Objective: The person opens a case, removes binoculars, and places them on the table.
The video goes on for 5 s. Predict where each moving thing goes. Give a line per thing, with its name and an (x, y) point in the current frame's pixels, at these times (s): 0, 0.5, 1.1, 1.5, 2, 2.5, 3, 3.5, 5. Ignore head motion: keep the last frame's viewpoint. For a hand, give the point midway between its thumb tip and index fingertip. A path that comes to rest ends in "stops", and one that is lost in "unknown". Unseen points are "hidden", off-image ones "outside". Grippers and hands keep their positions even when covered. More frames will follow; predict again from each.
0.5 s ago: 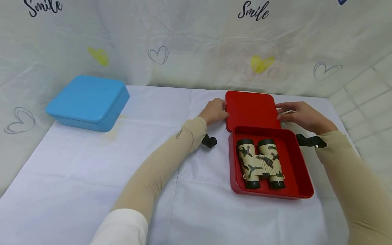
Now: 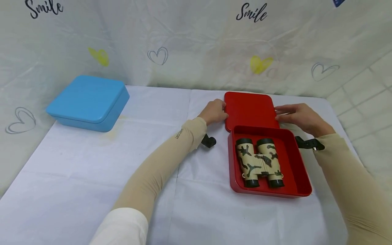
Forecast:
left hand: (231, 109) (232, 110) (237, 112) (241, 118) (243, 126) (242, 139) (242, 140) (242, 143) (238, 142)
right hand: (280, 112) (283, 116) (285, 116) (286, 119) (287, 122) (288, 128) (285, 141) (276, 151) (264, 170)

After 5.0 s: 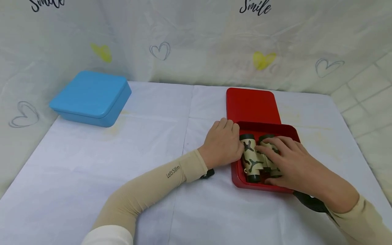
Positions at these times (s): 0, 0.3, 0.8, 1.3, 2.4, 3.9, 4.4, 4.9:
camouflage binoculars: (261, 158) (261, 158) (261, 158) (261, 159) (262, 159) (282, 148) (290, 144) (294, 140)
right hand: (266, 166) (266, 167) (266, 164) (266, 162) (266, 164) (289, 155) (297, 151) (302, 146)

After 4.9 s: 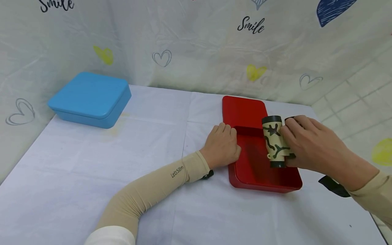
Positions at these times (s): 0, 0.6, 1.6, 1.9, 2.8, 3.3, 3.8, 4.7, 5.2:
camouflage binoculars: (285, 142) (291, 136) (300, 134) (305, 133) (314, 132) (316, 134) (316, 139) (310, 146) (307, 147)
right hand: (292, 146) (297, 141) (307, 140) (311, 140) (321, 139) (323, 142) (323, 146) (316, 151) (313, 152)

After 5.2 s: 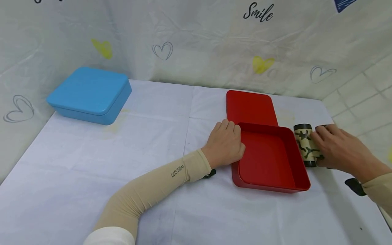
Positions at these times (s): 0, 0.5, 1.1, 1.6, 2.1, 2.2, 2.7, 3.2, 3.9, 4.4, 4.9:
camouflage binoculars: (317, 146) (312, 147) (311, 148) stops
left hand: (240, 141) (240, 140) (240, 140) (240, 140) (241, 140) (241, 140) (233, 127) (215, 115) (188, 98) (167, 90) unknown
right hand: (324, 151) (321, 152) (319, 152) (319, 150) (321, 152) (321, 152) (329, 147) (320, 132) (290, 107) (266, 94) unknown

